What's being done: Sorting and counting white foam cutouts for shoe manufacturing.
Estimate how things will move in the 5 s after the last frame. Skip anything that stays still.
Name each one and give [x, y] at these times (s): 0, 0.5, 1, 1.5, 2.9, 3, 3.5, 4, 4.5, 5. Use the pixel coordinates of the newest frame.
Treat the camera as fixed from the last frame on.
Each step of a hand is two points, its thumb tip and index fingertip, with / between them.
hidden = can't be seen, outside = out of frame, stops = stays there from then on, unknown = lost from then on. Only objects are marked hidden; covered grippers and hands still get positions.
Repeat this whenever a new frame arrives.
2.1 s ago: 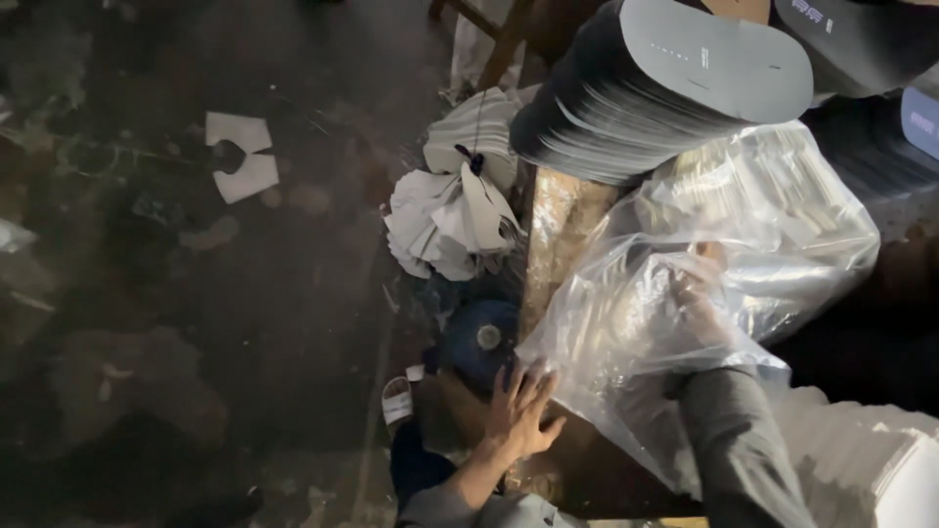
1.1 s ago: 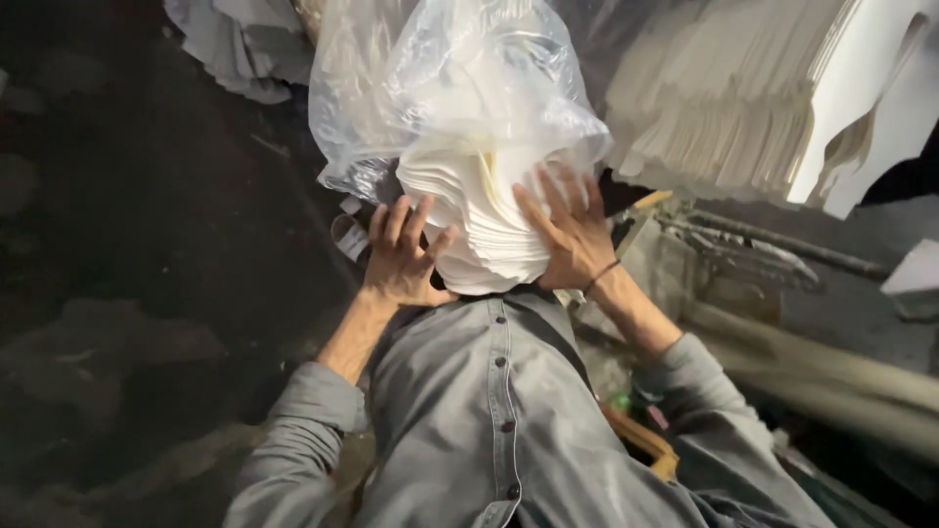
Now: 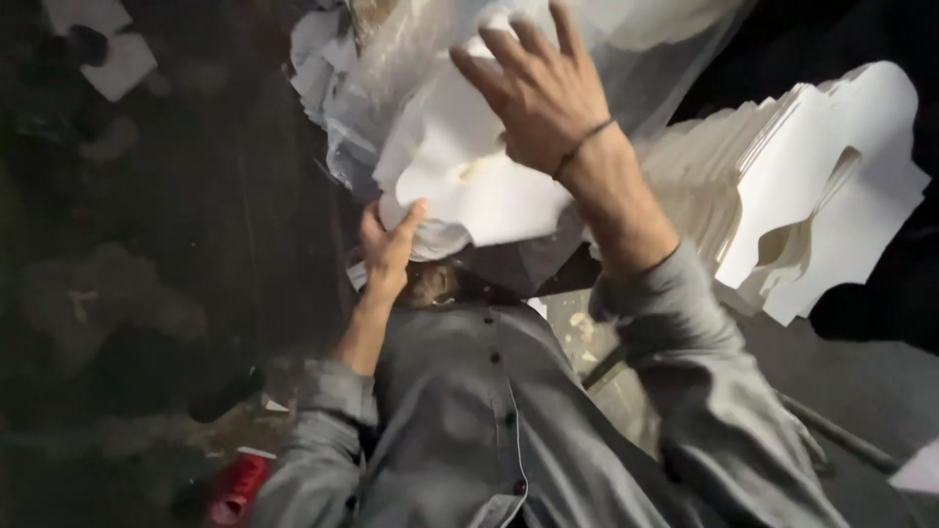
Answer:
stack of white foam cutouts: [469, 154] [461, 151] [436, 156] stops
small bunch of white foam cutouts: hidden hidden hidden [396, 253] [284, 294] [283, 285] [333, 318] [322, 343] [334, 307] [285, 352]
left hand: [429, 212]/[398, 195] [422, 232]/[393, 223] [356, 248]/[345, 231] [354, 297]/[346, 248] [312, 362]/[308, 322] [297, 362]/[297, 308] [325, 363]/[341, 315] [311, 382]/[257, 309] [332, 344]/[286, 277] [279, 391]/[224, 306]
right hand: [502, 125]/[461, 49] [410, 248]/[435, 155] [477, 197]/[473, 182] [421, 323]/[384, 292] [485, 191]/[483, 160] [514, 198]/[546, 132] [367, 352]/[327, 334] [446, 248]/[432, 222] [406, 372]/[374, 352] [524, 183]/[511, 174]

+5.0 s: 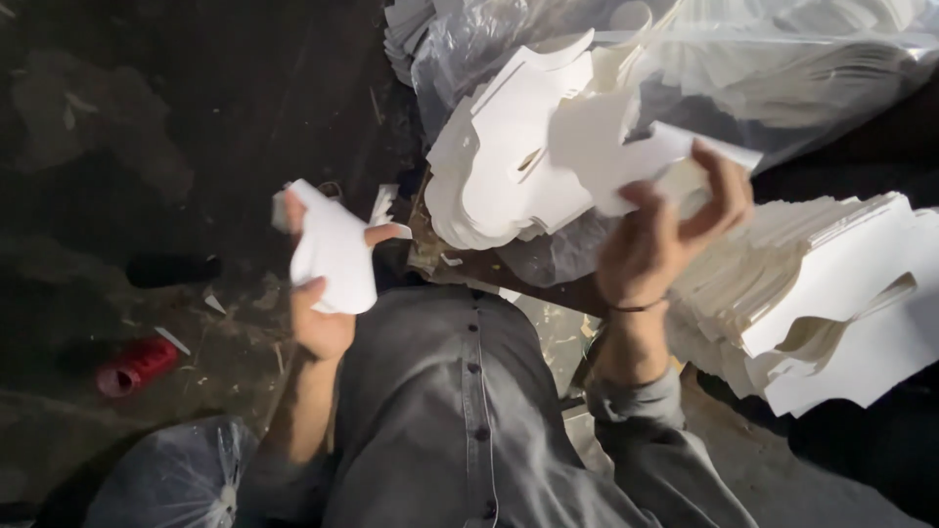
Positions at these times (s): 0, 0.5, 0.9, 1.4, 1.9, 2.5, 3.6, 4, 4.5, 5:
small bunch of white foam cutouts: [335, 252] [406, 251] [364, 280] [362, 255] [374, 246] [346, 260] [402, 210] [344, 231] [371, 244] [377, 250]
left hand: [319, 284]/[297, 183] [384, 283]/[390, 205] [321, 306]/[360, 237] [375, 288]/[315, 190] [357, 270]/[353, 189] [317, 292]/[290, 214] [406, 232]/[366, 164] [373, 261]/[317, 184] [393, 259]/[344, 189] [399, 267]/[349, 196]
right hand: [625, 207]/[623, 193] [453, 262]/[432, 227] [459, 241]/[452, 200] [524, 221]/[514, 218] [633, 170]/[622, 169] [526, 259]/[510, 231] [524, 232]/[523, 211] [519, 211]/[520, 202] [807, 162]/[848, 98] [483, 239]/[490, 202]

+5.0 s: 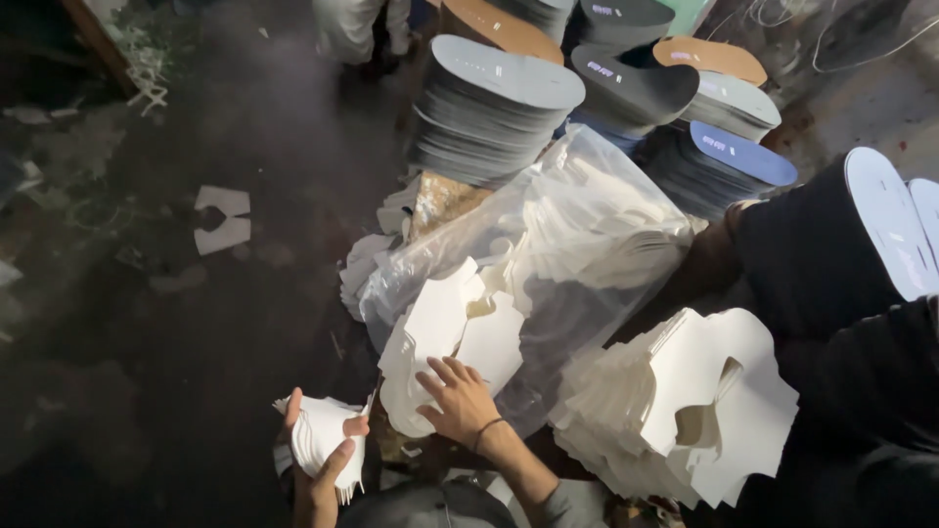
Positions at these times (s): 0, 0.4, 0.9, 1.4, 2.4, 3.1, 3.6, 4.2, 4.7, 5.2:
small bunch of white foam cutouts: [329, 439] [331, 441] [332, 446] [340, 440] [294, 442] [293, 442] [317, 455] [318, 438] [291, 438] [309, 436]
left hand: [350, 448]/[302, 396] [353, 447]/[305, 400] [352, 452]/[306, 401] [333, 454]/[307, 399] [286, 449]/[257, 397] [298, 461]/[267, 393] [294, 448]/[294, 390] [295, 448]/[330, 404] [275, 465]/[243, 405] [310, 451]/[283, 395]
right hand: [423, 408]/[422, 375] [425, 409]/[425, 381] [468, 363]/[465, 359] [389, 437]/[376, 419] [488, 361]/[483, 350] [509, 363]/[505, 315] [371, 496]/[356, 468] [427, 435]/[421, 425] [403, 410]/[400, 388] [453, 370]/[449, 364]

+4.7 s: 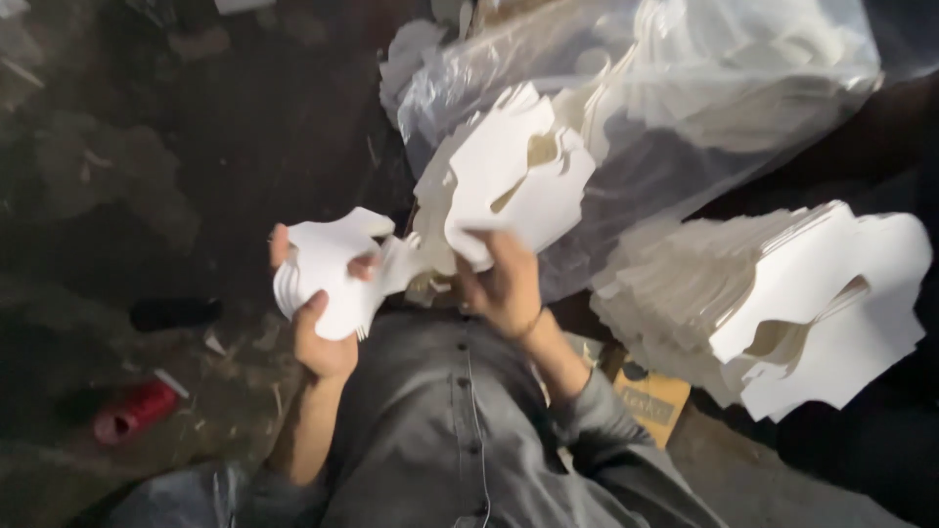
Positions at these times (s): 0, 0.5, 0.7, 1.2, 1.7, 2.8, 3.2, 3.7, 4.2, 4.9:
small bunch of white foam cutouts: [337, 271] [356, 273] [366, 280] [368, 269] [329, 265] [306, 248] [354, 279] [347, 263] [337, 264] [337, 261]
left hand: [320, 298]/[287, 226] [356, 290]/[329, 223] [369, 290]/[341, 227] [357, 290]/[322, 227] [315, 279]/[280, 212] [279, 280]/[234, 203] [350, 294]/[318, 227] [310, 286]/[291, 222] [329, 280]/[290, 208] [339, 288]/[298, 217]
right hand: [458, 263]/[458, 240] [518, 227]/[513, 219] [525, 227]/[521, 222] [449, 301]/[440, 296] [567, 228]/[558, 203] [473, 253]/[477, 243] [568, 213]/[567, 192] [484, 272]/[469, 240] [524, 258]/[514, 246] [529, 248]/[524, 234]

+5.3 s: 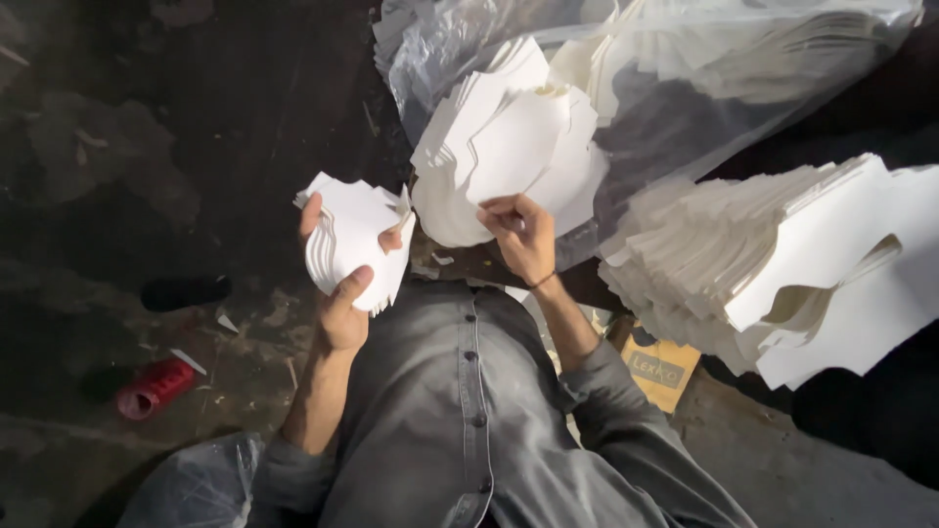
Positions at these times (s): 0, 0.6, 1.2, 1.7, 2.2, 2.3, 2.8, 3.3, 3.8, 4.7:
small bunch of white foam cutouts: [357, 245] [367, 252] [336, 242] [383, 226] [344, 255] [353, 264] [382, 224] [319, 263] [352, 227] [347, 259]
left hand: [365, 270]/[317, 199] [391, 274]/[345, 194] [331, 277]/[303, 229] [379, 280]/[349, 194] [362, 272]/[286, 205] [377, 292]/[299, 210] [364, 286]/[326, 194] [317, 266]/[266, 215] [345, 260]/[315, 213] [331, 285]/[305, 208]
right hand: [484, 214]/[489, 212] [631, 227]/[593, 216] [549, 223]/[534, 202] [417, 304]/[405, 293] [504, 217]/[502, 196] [524, 209]/[524, 190] [390, 345]/[384, 274] [554, 169]/[551, 162] [454, 244]/[456, 201] [481, 240]/[483, 204]

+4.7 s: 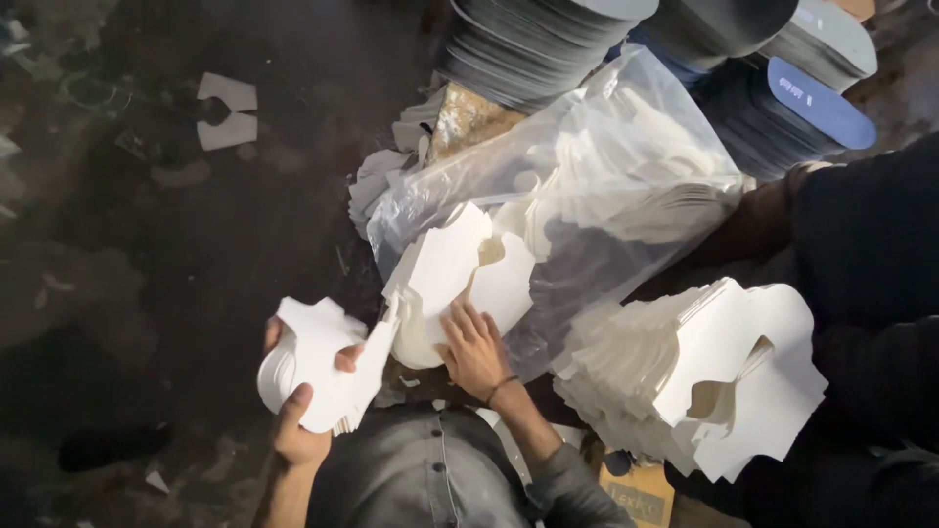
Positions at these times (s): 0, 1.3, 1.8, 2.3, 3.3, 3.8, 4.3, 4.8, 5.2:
small bunch of white foam cutouts: [323, 364] [347, 353] [323, 348] [325, 356] [354, 337] [322, 349] [366, 363] [293, 351] [320, 345]
left hand: [308, 387]/[289, 318] [359, 372]/[323, 297] [307, 367]/[276, 313] [283, 374]/[286, 308] [344, 386]/[312, 308] [305, 375]/[280, 309] [371, 397]/[344, 312] [280, 388]/[242, 323] [309, 377]/[294, 332]
right hand: [443, 348]/[444, 316] [477, 334]/[439, 321] [448, 361]/[447, 316] [485, 325]/[476, 313] [408, 377]/[397, 340] [453, 338]/[449, 331] [410, 384]/[403, 364] [453, 340]/[447, 313] [443, 327]/[446, 326]

